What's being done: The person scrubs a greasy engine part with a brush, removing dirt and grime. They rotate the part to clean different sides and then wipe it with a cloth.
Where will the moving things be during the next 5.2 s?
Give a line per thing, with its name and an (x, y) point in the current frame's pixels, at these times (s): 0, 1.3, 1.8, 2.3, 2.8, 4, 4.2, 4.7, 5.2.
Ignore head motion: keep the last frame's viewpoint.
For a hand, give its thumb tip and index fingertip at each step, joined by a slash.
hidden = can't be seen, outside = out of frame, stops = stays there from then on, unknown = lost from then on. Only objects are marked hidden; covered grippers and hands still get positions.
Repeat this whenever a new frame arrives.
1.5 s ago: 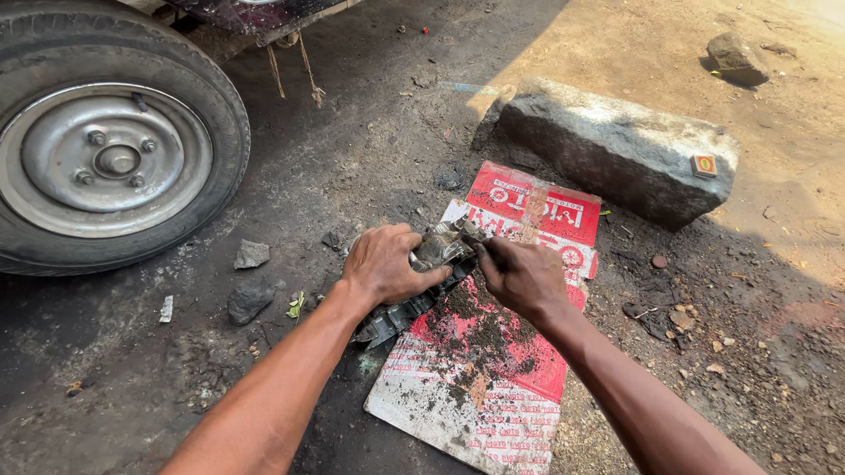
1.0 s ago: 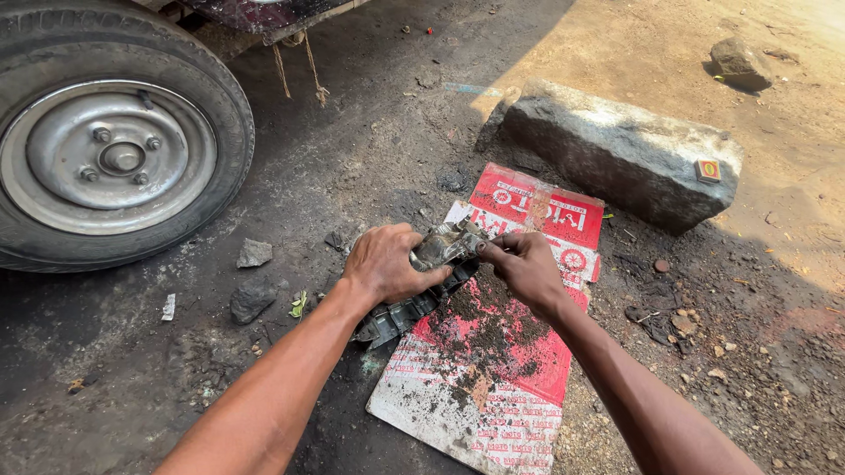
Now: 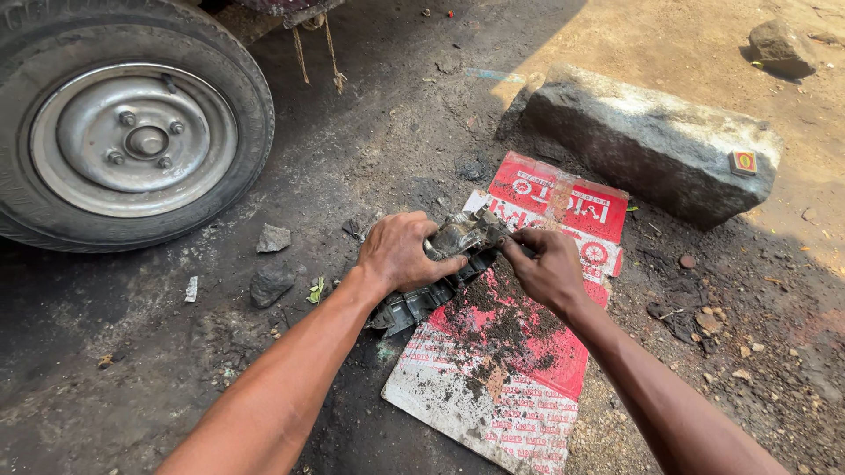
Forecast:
greasy metal engine casing: (440, 273) (437, 275) (452, 266) (460, 272) (465, 272) (466, 275) (469, 275) (478, 271) (480, 268)
small thin metal scraper: (504, 235) (496, 230) (495, 251) (511, 256) (526, 261) hidden hidden hidden (532, 266)
left hand: (462, 265)/(430, 248) (463, 274)/(433, 257) (479, 289)/(440, 262) (475, 296)/(450, 267) (479, 296)/(442, 270) (481, 300)/(454, 267) (481, 299)/(450, 269) (496, 307)/(485, 263) (494, 295)/(456, 269)
right hand: (508, 243)/(506, 250) (505, 234)/(501, 241) (496, 236)/(510, 231) (512, 247)/(524, 253) (515, 256)/(517, 265) (508, 256)/(532, 248) (509, 254)/(529, 252) (516, 257)/(540, 255) (526, 261)/(523, 271)

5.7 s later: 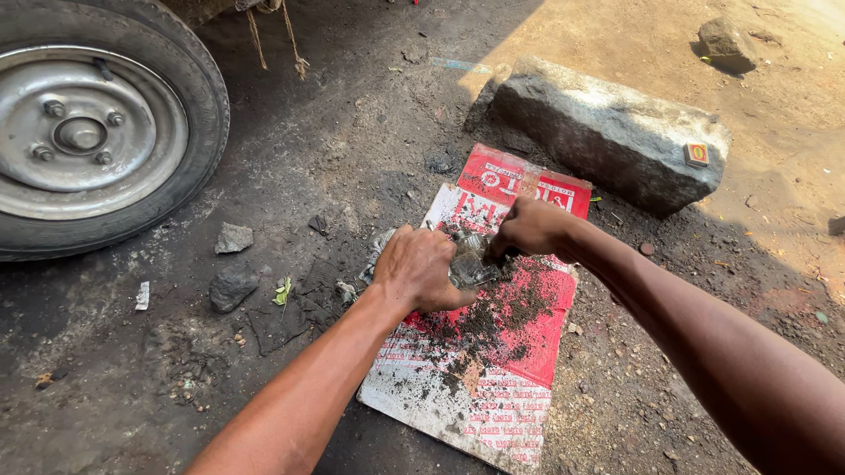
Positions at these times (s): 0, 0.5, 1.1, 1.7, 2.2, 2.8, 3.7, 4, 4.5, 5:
greasy metal engine casing: (457, 264) (427, 269) (459, 263) (452, 255) (439, 268) (438, 273) (427, 275) (427, 274) stops
left hand: (473, 300)/(434, 273) (475, 296)/(440, 276) (473, 303)/(438, 270) (466, 282)/(424, 262) (468, 298)/(447, 239) (456, 296)/(432, 254) (444, 300)/(427, 259) (444, 299)/(422, 258) (447, 295)/(423, 259) (447, 290)/(428, 253)
right hand: (491, 249)/(494, 253) (476, 253)/(485, 249) (489, 249)/(512, 242) (479, 263)/(500, 258) (456, 253)/(476, 240) (476, 261)/(494, 263) (470, 265)/(485, 263) (458, 270)/(472, 269) (461, 272)/(471, 278) (457, 268)/(467, 275)

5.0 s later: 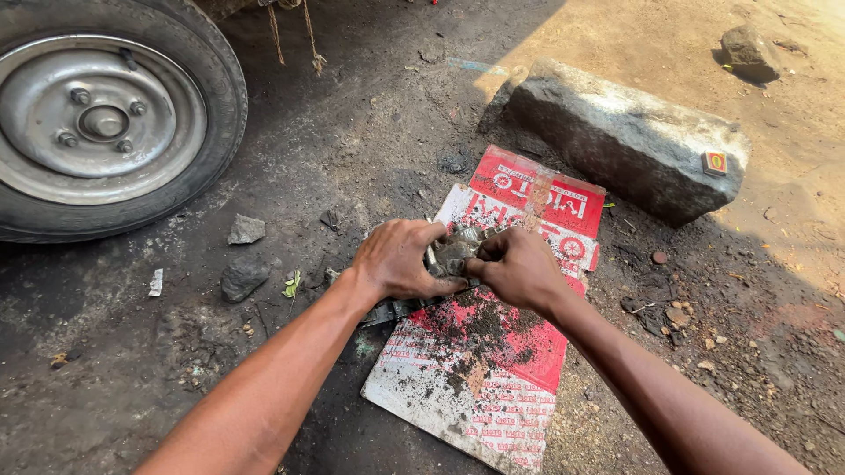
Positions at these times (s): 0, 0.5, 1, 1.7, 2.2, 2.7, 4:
greasy metal engine casing: (436, 268) (434, 272) (402, 272) (390, 284) (390, 285) (359, 274) (362, 279)
small thin metal scraper: hidden (457, 254) (499, 242) (461, 261) (472, 271) (463, 273) (473, 258)
left hand: (460, 288)/(441, 251) (464, 293)/(441, 254) (396, 295)/(388, 250) (445, 303)/(402, 243) (430, 294)/(399, 241) (385, 261)/(336, 229) (402, 269)/(355, 234)
right hand: (470, 267)/(480, 274) (469, 252)/(475, 261) (506, 237)/(512, 254) (468, 262)/(474, 277) (484, 264)/(502, 281) (448, 262)/(459, 281) (463, 249)/(461, 265)

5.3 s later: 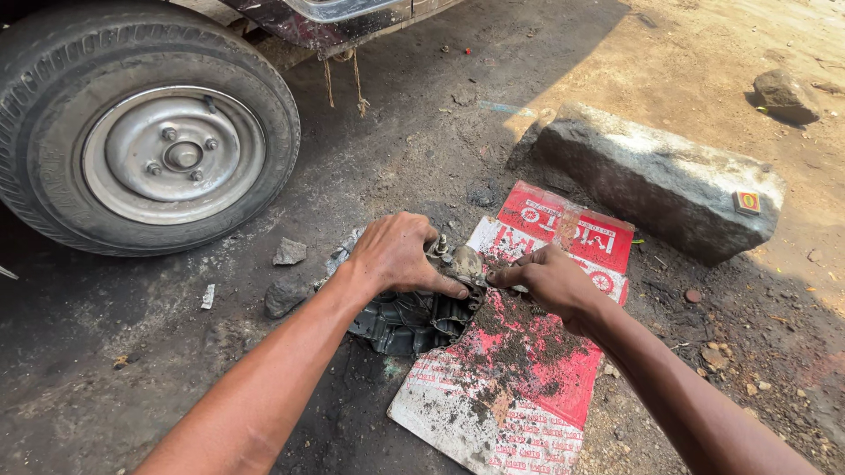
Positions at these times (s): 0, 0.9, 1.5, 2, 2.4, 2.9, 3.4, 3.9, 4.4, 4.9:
greasy metal engine casing: (412, 301) (412, 304) (404, 304) (401, 302) (391, 293) (393, 292) (397, 297) (388, 295) (381, 290) (389, 296)
small thin metal scraper: (502, 284) (470, 256) (462, 266) (462, 259) (450, 274) (452, 274) (459, 258) (451, 273) (444, 276) (454, 271)
left hand: (459, 302)/(420, 263) (450, 310)/(411, 266) (440, 304)/(398, 267) (427, 300)/(395, 260) (412, 285)/(374, 254) (413, 280)/(381, 253) (417, 287)/(380, 257) (413, 275)/(365, 254) (400, 272)/(356, 254) (415, 277)/(374, 249)
right hand: (492, 278)/(501, 292) (481, 268)/(493, 288) (472, 265)/(482, 278) (472, 265)/(485, 287) (472, 278)/(481, 293) (476, 281)/(486, 303) (465, 270)/(479, 283) (465, 289)/(473, 292) (455, 282)/(457, 301) (464, 277)/(463, 300)

